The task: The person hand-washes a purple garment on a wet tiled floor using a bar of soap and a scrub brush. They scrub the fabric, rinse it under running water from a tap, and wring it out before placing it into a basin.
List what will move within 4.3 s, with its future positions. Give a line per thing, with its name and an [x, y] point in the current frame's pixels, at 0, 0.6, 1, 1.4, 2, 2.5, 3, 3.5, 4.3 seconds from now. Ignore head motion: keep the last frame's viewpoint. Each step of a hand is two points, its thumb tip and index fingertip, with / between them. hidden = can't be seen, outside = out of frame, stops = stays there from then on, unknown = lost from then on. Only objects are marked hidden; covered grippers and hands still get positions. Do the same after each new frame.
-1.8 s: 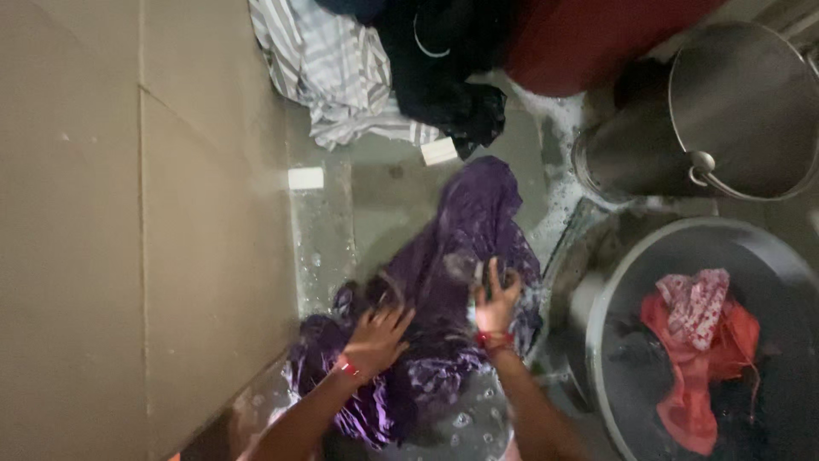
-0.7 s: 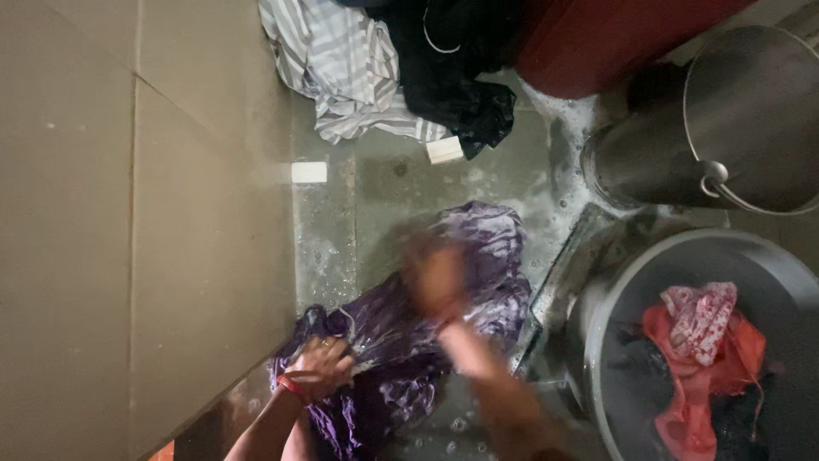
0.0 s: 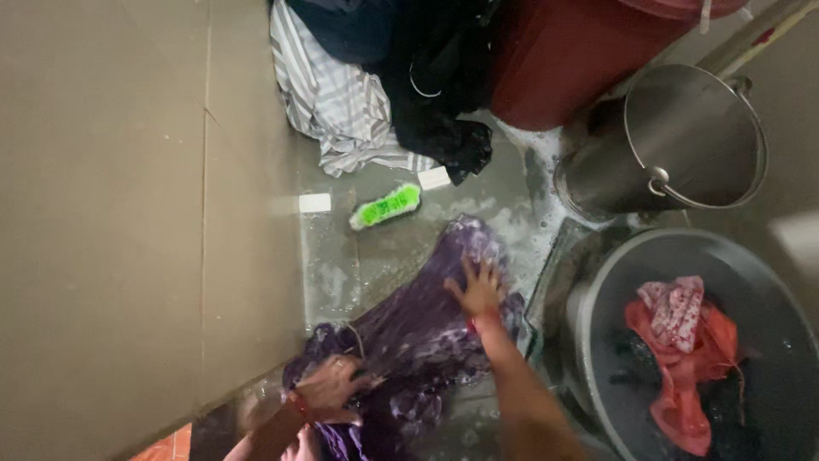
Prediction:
purple garment: [409, 336] [419, 328] [438, 308] [447, 265] [445, 311] [489, 316] [452, 354] [472, 331] [461, 350]
left hand: [360, 416]/[368, 373] [423, 315]/[436, 283] [431, 353]/[433, 305] [454, 260]/[443, 238] [424, 352]/[422, 342] [472, 285]/[467, 278] [477, 335]/[479, 330] [489, 331]/[489, 330] [487, 351]/[489, 341]
right hand: [439, 281]/[460, 254] [453, 316]/[459, 295] [426, 343]/[438, 302] [447, 262]/[460, 250] [448, 363]/[463, 328] [479, 328]/[484, 302] [483, 342]/[482, 330] [505, 325]/[502, 325] [526, 333]/[527, 329]

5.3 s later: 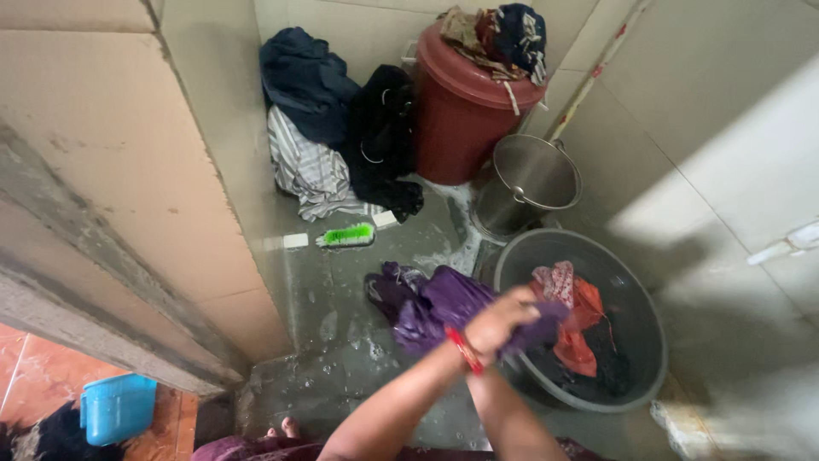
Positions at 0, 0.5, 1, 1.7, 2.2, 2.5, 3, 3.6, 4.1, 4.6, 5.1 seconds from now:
purple garment: [450, 310] [475, 295] [453, 316] [446, 282] [446, 305] [432, 311] [458, 285] [483, 330] [418, 310] [462, 299] [422, 311]
left hand: [522, 306]/[527, 303] [525, 324]/[519, 275] [528, 338]/[551, 328] [475, 297]/[480, 276] [470, 296]/[468, 285] [480, 300]/[479, 283] [494, 298]/[497, 282] [486, 286]/[487, 273] [361, 233]/[352, 221] [450, 283]/[448, 262] [462, 271]/[447, 245]
right hand: [469, 296]/[464, 290] [560, 257]/[556, 249] [486, 279]/[482, 274] [483, 276]/[478, 273] [479, 285]/[474, 284] [477, 285]/[473, 284] [515, 284]/[510, 283] [542, 319]/[535, 311] [471, 337]/[473, 338] [491, 271]/[489, 276] [492, 249]/[493, 249]

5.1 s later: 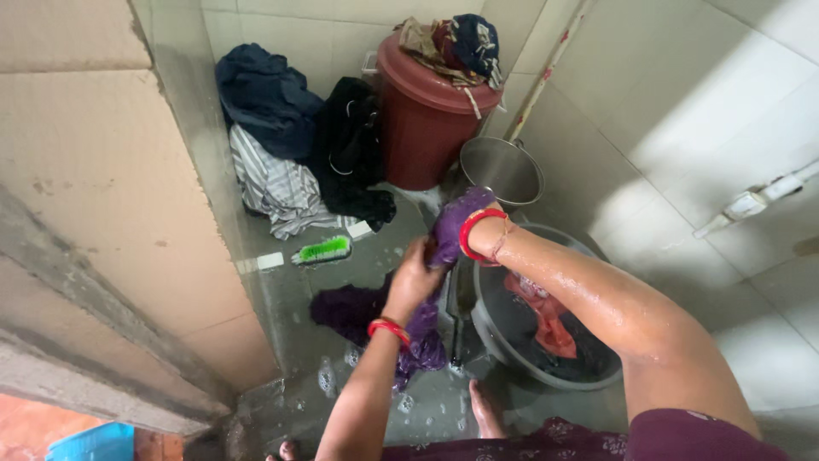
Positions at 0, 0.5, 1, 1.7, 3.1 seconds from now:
purple garment: [403, 307] [391, 305] [406, 309] [412, 282] [412, 301]
left hand: [439, 264]/[423, 239] [360, 220]/[363, 210] [408, 240]/[408, 231] [356, 286]/[356, 287] [344, 283]/[337, 290]
right hand: [467, 240]/[468, 241] [434, 317]/[437, 316] [448, 231]/[439, 231] [519, 192]/[521, 183] [473, 241]/[471, 246]

